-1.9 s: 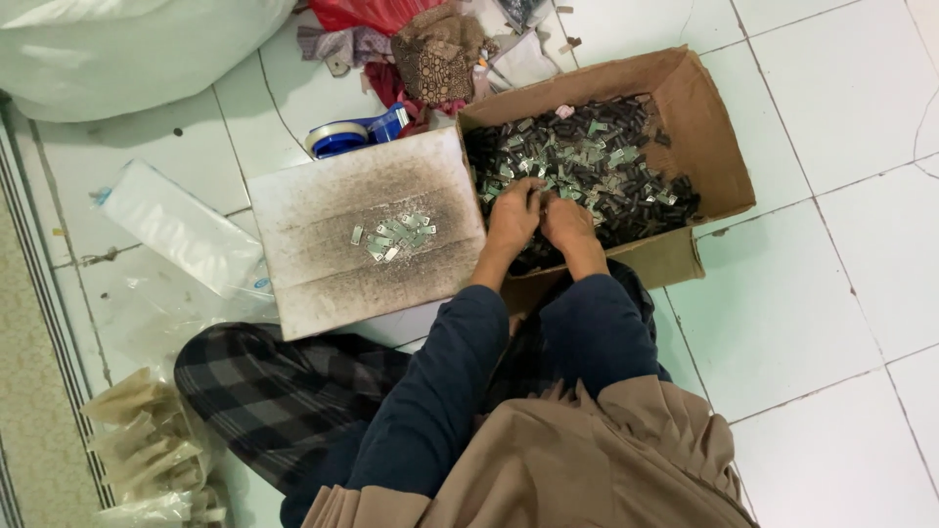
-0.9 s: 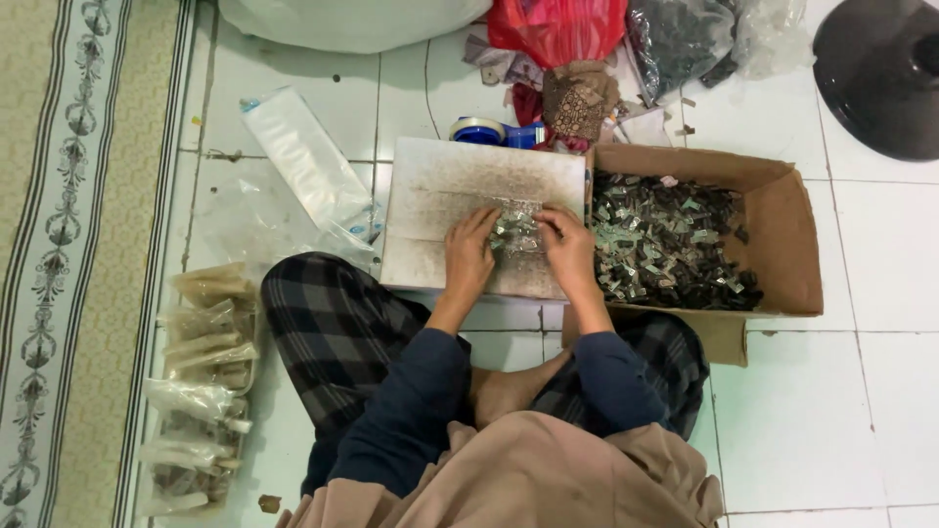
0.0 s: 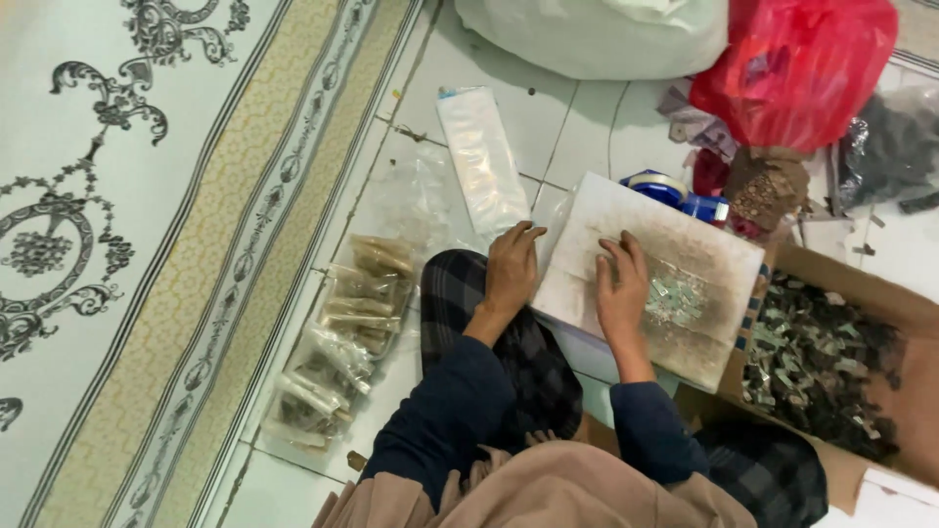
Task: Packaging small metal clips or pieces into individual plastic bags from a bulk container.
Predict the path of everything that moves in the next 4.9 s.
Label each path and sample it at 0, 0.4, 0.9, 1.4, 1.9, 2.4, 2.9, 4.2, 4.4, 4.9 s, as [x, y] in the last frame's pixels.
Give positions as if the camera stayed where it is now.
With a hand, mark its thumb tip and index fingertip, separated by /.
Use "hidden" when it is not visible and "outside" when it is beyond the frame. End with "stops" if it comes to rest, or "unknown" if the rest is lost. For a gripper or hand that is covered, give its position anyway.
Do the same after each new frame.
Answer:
clear plastic bag: [411, 195] [411, 195] [411, 195] [411, 195] [411, 195] [411, 195] [407, 225] [434, 237] [426, 217] [527, 176]
crinkled clear plastic bag: hidden [408, 204] [396, 205] [433, 223] [478, 226] [508, 187] [526, 171] stops
left hand: [533, 245]/[547, 227] [474, 251]/[482, 244] [464, 245]/[467, 255] [484, 252]/[483, 259] [479, 239]/[480, 244] [484, 242]/[484, 248] [498, 270]/[499, 260] [503, 260]/[497, 266] [503, 257]/[497, 266] [492, 250]/[493, 249]
right hand: [599, 257]/[600, 241] [475, 210]/[470, 202] [419, 238]/[413, 230] [458, 227]/[462, 224] [500, 210]/[504, 210] [530, 182]/[529, 179] [413, 216]/[410, 209] [438, 237]/[440, 233] [432, 205]/[436, 210] [575, 172]/[569, 169]

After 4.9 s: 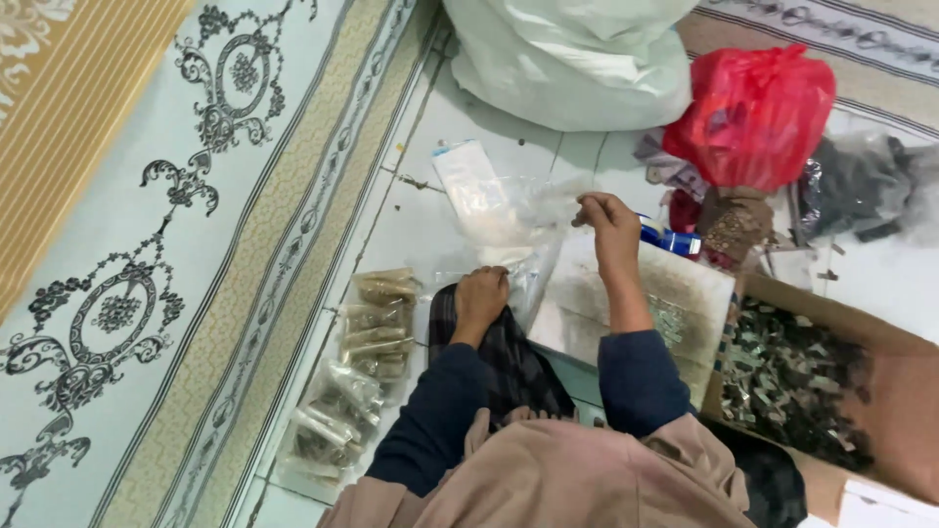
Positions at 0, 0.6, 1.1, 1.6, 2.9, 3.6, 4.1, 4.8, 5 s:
clear plastic bag: [543, 208] [666, 286] [732, 335] [647, 343] [715, 298] [708, 277] [704, 282] [715, 280] [701, 285]
left hand: [504, 275]/[504, 274] [585, 256]/[579, 230] [648, 334]/[663, 293] [607, 323]/[608, 286] [639, 277]/[647, 252] [638, 253]/[650, 227] [638, 264]/[652, 240] [634, 254]/[656, 227] [630, 261]/[650, 236]
right hand: [585, 203]/[579, 200] [697, 294]/[698, 294] [674, 315]/[665, 312] [602, 331]/[603, 327] [697, 298]/[701, 283] [613, 300]/[609, 287] [692, 288]/[700, 276] [634, 307]/[639, 292] [637, 308]/[643, 297]

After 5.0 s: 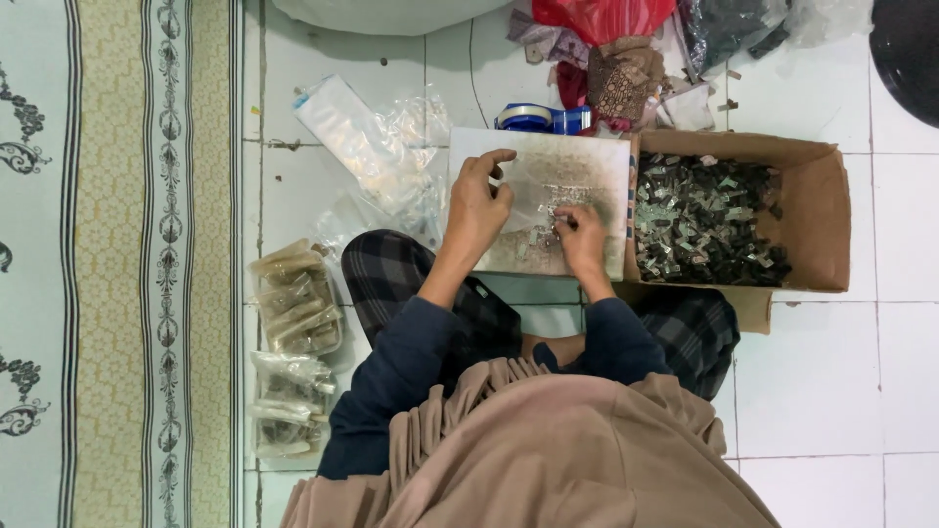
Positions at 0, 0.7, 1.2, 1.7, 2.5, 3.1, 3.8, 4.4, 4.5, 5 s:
clear plastic bag: [528, 202] [521, 198] [522, 208] [536, 203] [538, 210] [548, 212] [544, 223] [537, 214] [534, 211] [550, 208]
left hand: [501, 190]/[511, 156] [495, 188]/[503, 157] [496, 193]/[504, 161] [510, 194]/[516, 162] [515, 205]/[524, 174] [521, 204]/[532, 169] [520, 220]/[531, 191] [514, 206]/[523, 176] [508, 201]/[517, 167] [519, 206]/[530, 173]
right hand: [553, 225]/[554, 213] [537, 175]/[531, 155] [536, 212]/[534, 210] [523, 308]/[511, 296] [561, 253]/[558, 241] [535, 248]/[539, 223] [571, 223]/[571, 207] [576, 199]/[571, 187] [562, 221]/[556, 203] [556, 236]/[551, 229]

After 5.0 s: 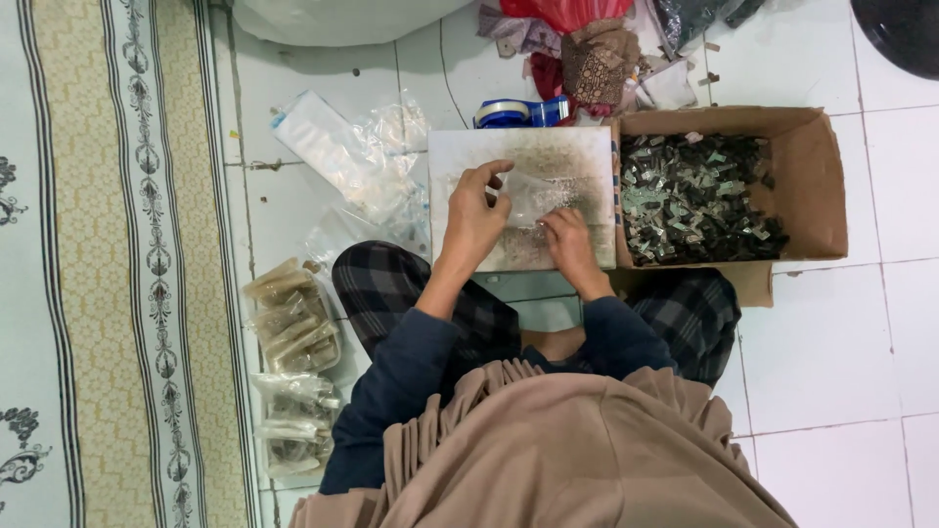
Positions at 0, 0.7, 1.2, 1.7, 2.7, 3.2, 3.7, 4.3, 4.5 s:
clear plastic bag: [531, 198] [533, 190] [515, 182] [548, 204] [521, 183] [562, 203] [545, 191] [518, 181] [529, 171]
small pile of metal clips: [541, 226] [541, 226] [541, 226] [569, 220] [548, 203] [596, 211] [548, 221] [504, 207] [492, 175]
left hand: [500, 198]/[509, 164] [505, 174]/[514, 138] [486, 175]/[492, 134] [523, 198]/[532, 170] [491, 171]/[496, 129] [536, 198]/[547, 166] [523, 180]/[531, 146] [483, 161]/[477, 133] [420, 165]/[415, 145]
right hand: [544, 225]/[539, 219] [572, 193]/[569, 176] [550, 234]/[555, 225] [571, 216]/[572, 210] [568, 247]/[542, 228] [563, 239]/[556, 228] [581, 181]/[568, 164] [507, 200]/[501, 188] [525, 185]/[526, 178]

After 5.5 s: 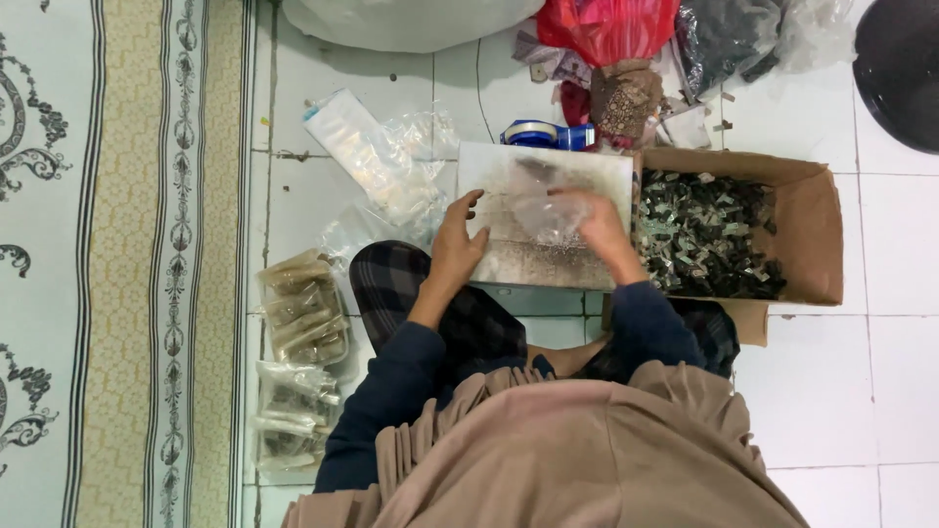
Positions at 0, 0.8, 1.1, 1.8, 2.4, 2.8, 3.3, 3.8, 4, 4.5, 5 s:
clear plastic bag: [549, 202] [535, 242] [536, 240] [534, 238] [535, 239] [532, 237] [535, 238] [533, 236] stops
small pile of metal clips: [537, 172] [532, 258] [534, 257] [535, 255] [534, 261] [532, 257] [535, 254] [533, 249] stops
left hand: [484, 231]/[481, 190] [518, 249]/[519, 248] [511, 233]/[509, 243] [536, 270]/[526, 240] [534, 262]/[527, 256] [519, 252]/[515, 246] [519, 263]/[520, 253] [514, 251]/[519, 246] [522, 259]/[518, 246] [511, 242]/[519, 238] [510, 246]/[513, 244]
right hand: [560, 213]/[553, 200] [560, 247]/[558, 255] [558, 240]/[561, 249] [557, 238]/[547, 225] [545, 263]/[544, 256] [548, 249]/[551, 240] [549, 261]/[553, 255] [551, 252]/[549, 243] [547, 254]/[550, 242] [548, 237]/[561, 237] [579, 150]/[581, 145]

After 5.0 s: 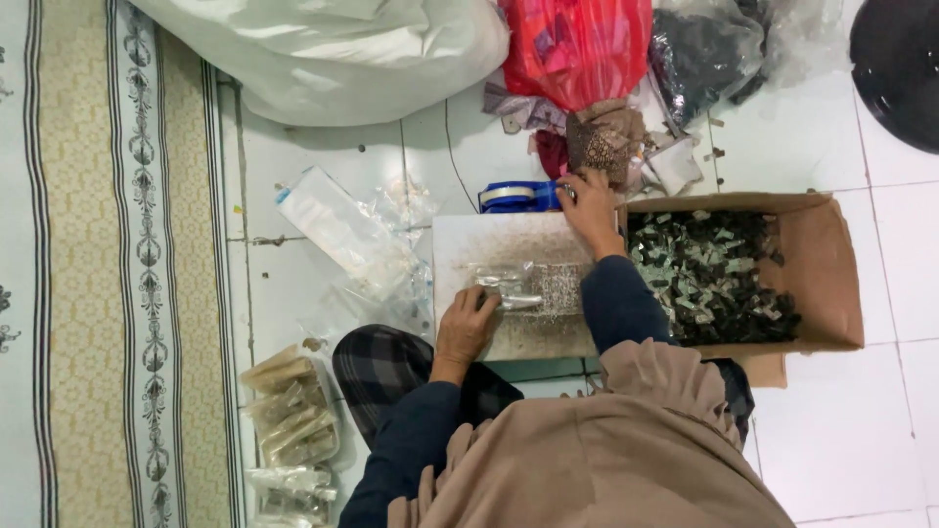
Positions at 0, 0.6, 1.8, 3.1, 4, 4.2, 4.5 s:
clear plastic bag: [511, 290] [508, 294] [499, 296] [404, 398] outside stops
small pile of metal clips: [516, 301] [514, 305] [500, 303] [404, 398] outside stops
left hand: [495, 303]/[498, 300] [492, 306]/[497, 302] [497, 302]/[502, 298] [434, 366]/[433, 358] outside outside [319, 463]/[310, 441]
right hand: [558, 190]/[560, 183] [568, 187]/[572, 189] [524, 307]/[514, 304] [442, 355]/[433, 339] outside/[316, 521] [341, 520]/[318, 503] [399, 428]/[390, 417]

